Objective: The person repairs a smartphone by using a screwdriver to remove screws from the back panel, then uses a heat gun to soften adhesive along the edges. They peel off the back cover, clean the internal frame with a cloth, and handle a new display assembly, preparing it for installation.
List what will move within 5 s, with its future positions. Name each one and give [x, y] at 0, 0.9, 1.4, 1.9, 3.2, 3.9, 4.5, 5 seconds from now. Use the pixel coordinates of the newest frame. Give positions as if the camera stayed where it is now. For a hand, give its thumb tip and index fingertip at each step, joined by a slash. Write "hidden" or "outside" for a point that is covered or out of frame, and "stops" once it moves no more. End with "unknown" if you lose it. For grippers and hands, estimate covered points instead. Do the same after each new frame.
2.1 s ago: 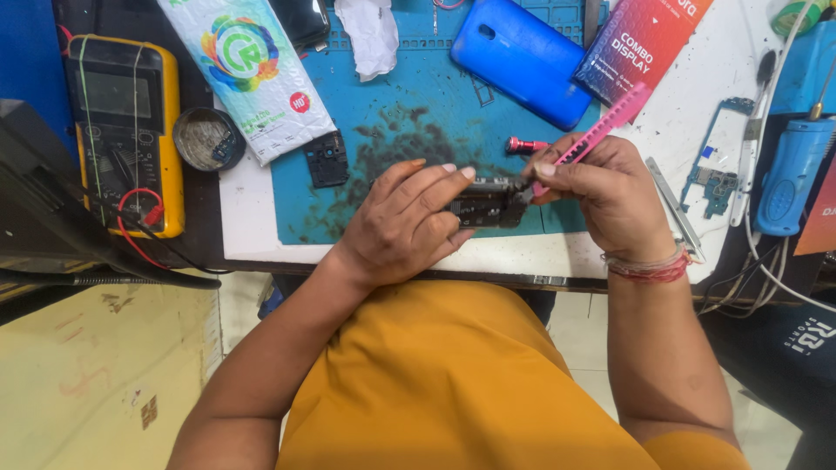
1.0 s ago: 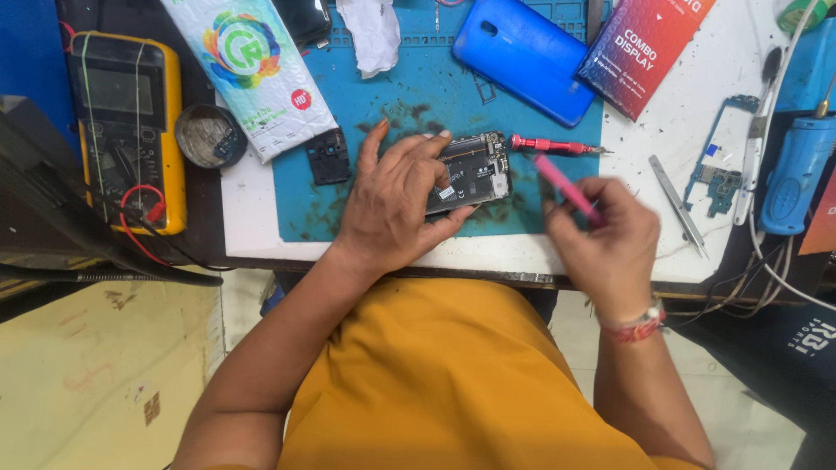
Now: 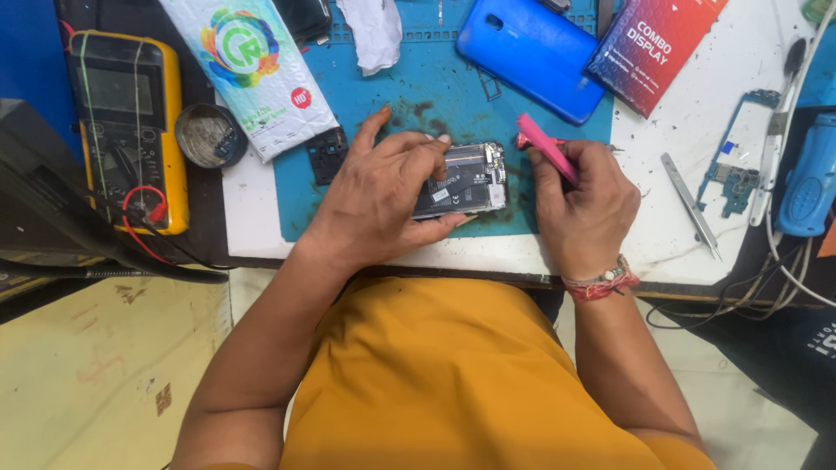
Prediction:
smartphone body frame: [449, 181] [432, 185] [430, 189] [447, 184] [463, 186] [461, 186] [461, 182] [470, 190]
pink utility knife: [549, 150] [568, 160] [578, 182] [473, 238] [594, 177] [582, 179] [600, 147] [609, 173]
left hand: [460, 221]/[444, 150] [425, 233]/[398, 151] [416, 236]/[380, 172] [432, 260]/[344, 96] [470, 227]/[446, 133] [468, 227]/[441, 134] [472, 225]/[443, 135] [481, 234]/[469, 145]
right hand: [534, 149]/[559, 157] [555, 161]/[561, 166] [560, 175]/[559, 171] [458, 218]/[468, 190] [543, 159]/[554, 140] [530, 156]/[537, 142] [542, 149]/[544, 145] [562, 174]/[556, 167]

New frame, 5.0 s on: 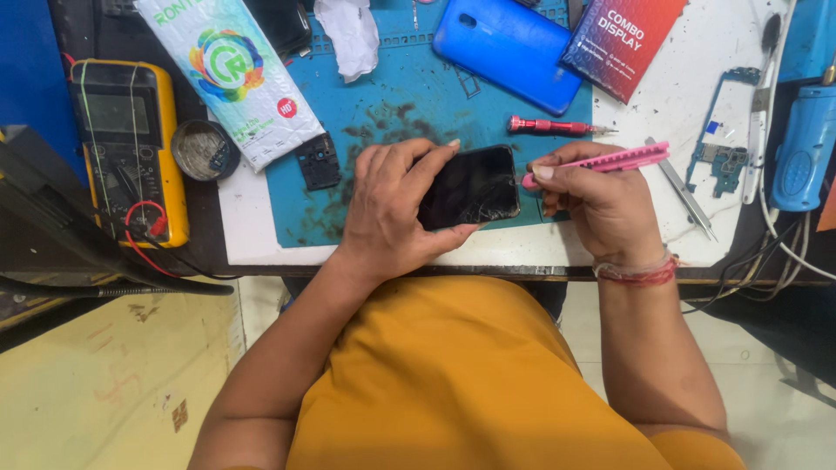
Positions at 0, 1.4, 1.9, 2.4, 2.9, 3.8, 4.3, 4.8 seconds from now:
smartphone body frame: [456, 189] [471, 209] [463, 225] [461, 234] [441, 231] [438, 197] [480, 185] [546, 158]
phone display panel with flex cable: [464, 187] hidden hidden hidden hidden [408, 234] [375, 201] [218, 138]
pink utility knife: [596, 164] [636, 233] [604, 276] [597, 262] [565, 268] [494, 267] [562, 205] [671, 166]
left hand: [471, 233]/[451, 146] [498, 225]/[491, 219] [492, 235]/[456, 219] [453, 278]/[447, 234] [436, 273]/[422, 227] [414, 243]/[405, 225] [352, 182]/[324, 114] [146, 115]/[43, 84]
right hand: [549, 168]/[543, 162] [524, 232]/[530, 220] [504, 257]/[513, 237] [507, 254]/[516, 234] [492, 252]/[501, 235] [463, 223]/[469, 196] [516, 168]/[527, 176] [611, 141]/[599, 160]

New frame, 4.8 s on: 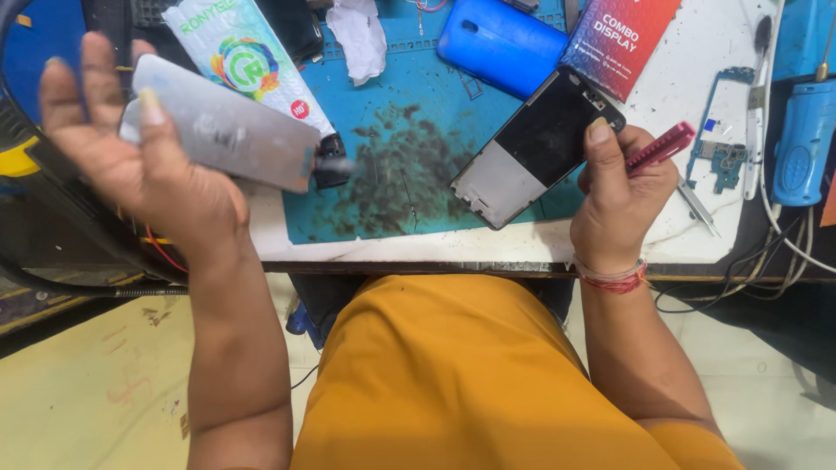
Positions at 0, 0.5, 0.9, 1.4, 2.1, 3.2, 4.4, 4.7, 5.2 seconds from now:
smartphone body frame: [538, 148] [502, 150] [438, 205] [425, 178] [412, 166] [393, 110] [356, 104] [357, 104] [367, 107]
phone display panel with flex cable: [222, 125] [242, 110] stops
pink utility knife: [657, 149] [648, 128] [543, 155] [591, 70] [589, 111] stops
blue electric glue remover tool: [803, 144] [803, 144] [803, 144] [803, 144] [822, 111] hidden [479, 264] [472, 261] [462, 254]
left hand: [153, 98]/[57, 66] [386, 156]/[371, 123] [368, 152]/[479, 161] [366, 132]/[468, 136] [352, 122]/[456, 121] [304, 93]/[426, 55] [269, 111]/[371, 43] [273, 112]/[370, 45] [284, 117]/[379, 48]
right hand: [601, 129]/[590, 150] [577, 124]/[570, 145] [482, 160]/[487, 176] [575, 83]/[598, 61] [786, 131]/outside [803, 229]/outside [472, 283]/[493, 250] [465, 280]/[485, 245] [457, 275]/[476, 237]

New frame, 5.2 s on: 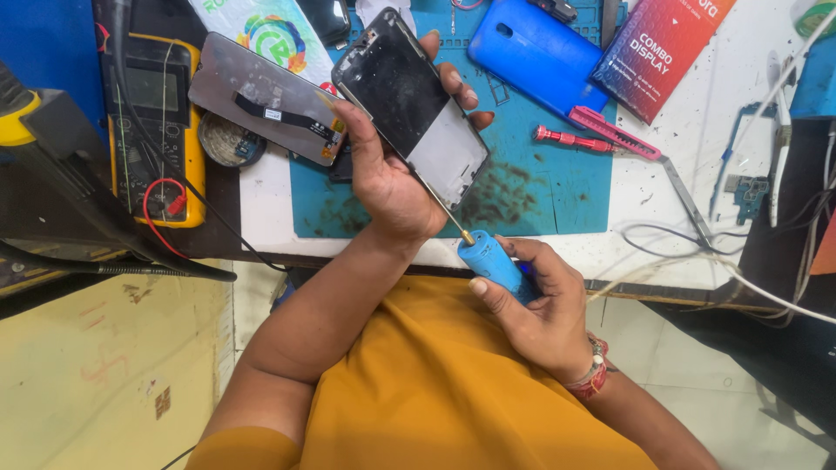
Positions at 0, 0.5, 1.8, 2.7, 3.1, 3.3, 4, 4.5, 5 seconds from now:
smartphone body frame: [411, 108] [421, 114] [445, 121] [412, 105] [383, 94] [384, 97] [378, 97] [361, 100] [364, 103]
blue electric glue remover tool: [496, 266] [489, 258] [484, 247] [501, 265] [514, 267] [532, 249] [502, 271] [490, 265] [487, 261]
left hand: [327, 111]/[429, 50] [345, 119]/[439, 56] [387, 130]/[460, 69] [331, 109]/[435, 49] [294, 89]/[406, 32] [294, 90]/[410, 34] [289, 91]/[397, 33] [286, 129]/[359, 47] [307, 157]/[353, 51]
right hand: [478, 284]/[498, 247] [473, 276]/[492, 239] [467, 269]/[488, 228] [483, 280]/[512, 246] [498, 277]/[529, 247] [514, 258]/[548, 232] [488, 286]/[515, 253] [472, 283]/[501, 251] [469, 281]/[496, 248]

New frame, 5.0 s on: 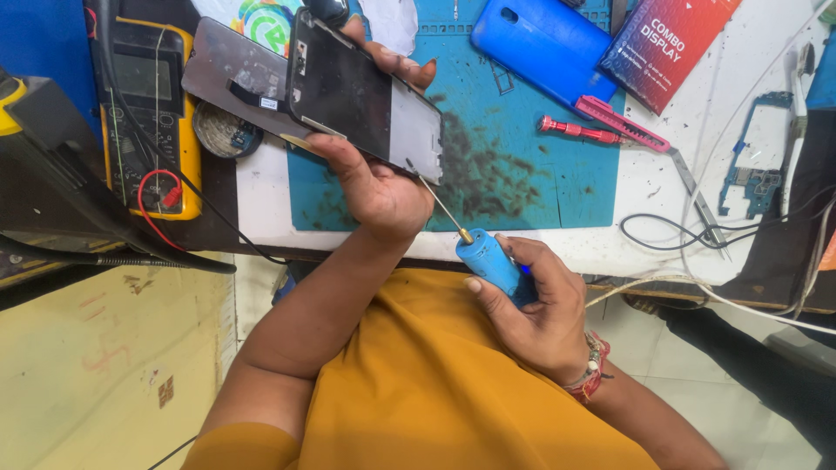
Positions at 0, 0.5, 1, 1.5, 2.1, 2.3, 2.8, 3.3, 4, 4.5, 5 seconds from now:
smartphone body frame: [366, 97] [376, 101] [385, 101] [393, 101] [408, 102] [413, 103] [421, 105] [429, 105] [446, 118] [454, 179] [450, 179]
blue electric glue remover tool: [492, 264] [492, 263] [492, 262] [490, 261] [490, 260] [489, 259] [489, 258] [490, 257] [485, 267] [615, 209] [615, 221]
left hand: [306, 154]/[354, 41] [324, 159]/[365, 44] [343, 159]/[374, 44] [355, 161]/[384, 44] [372, 159]/[401, 50] [379, 158]/[406, 52] [396, 159]/[414, 54] [404, 160]/[424, 58] [412, 159]/[454, 65] [409, 107]/[507, 145] [413, 112]/[499, 141]
right hand: [473, 281]/[502, 248] [471, 281]/[500, 247] [471, 280]/[500, 248] [470, 279]/[499, 245] [469, 278]/[499, 242] [470, 278]/[499, 241] [471, 279]/[501, 241] [471, 280]/[502, 239] [482, 292]/[497, 246] [590, 213]/[633, 190] [589, 226]/[625, 199]

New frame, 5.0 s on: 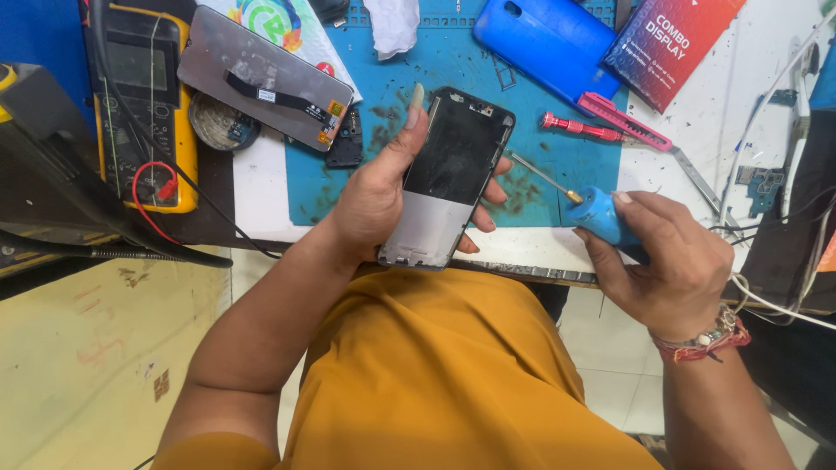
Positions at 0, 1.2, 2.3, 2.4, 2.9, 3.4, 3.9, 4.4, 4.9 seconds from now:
smartphone body frame: [447, 179] [432, 231] [447, 216] [447, 213] [455, 204] [457, 191] [434, 135] [428, 122] [414, 103]
blue electric glue remover tool: [610, 221] [611, 214] [566, 215] [565, 214] [553, 221] [539, 227] [559, 225] [546, 240] [502, 266]
left hand: [410, 112]/[495, 141] [475, 179]/[477, 249] [486, 154]/[497, 226] [486, 149]/[499, 221] [488, 138]/[515, 200] [478, 116]/[512, 178] [400, 59]/[490, 100] [366, 55]/[474, 68] [326, 46]/[461, 47]
right hand: [585, 226]/[621, 199] [642, 217]/[609, 192] [592, 215]/[562, 198] [591, 214]/[563, 198] [578, 226]/[549, 204] [565, 230]/[534, 210] [566, 237]/[560, 209] [535, 255]/[550, 220] [510, 278]/[506, 248]

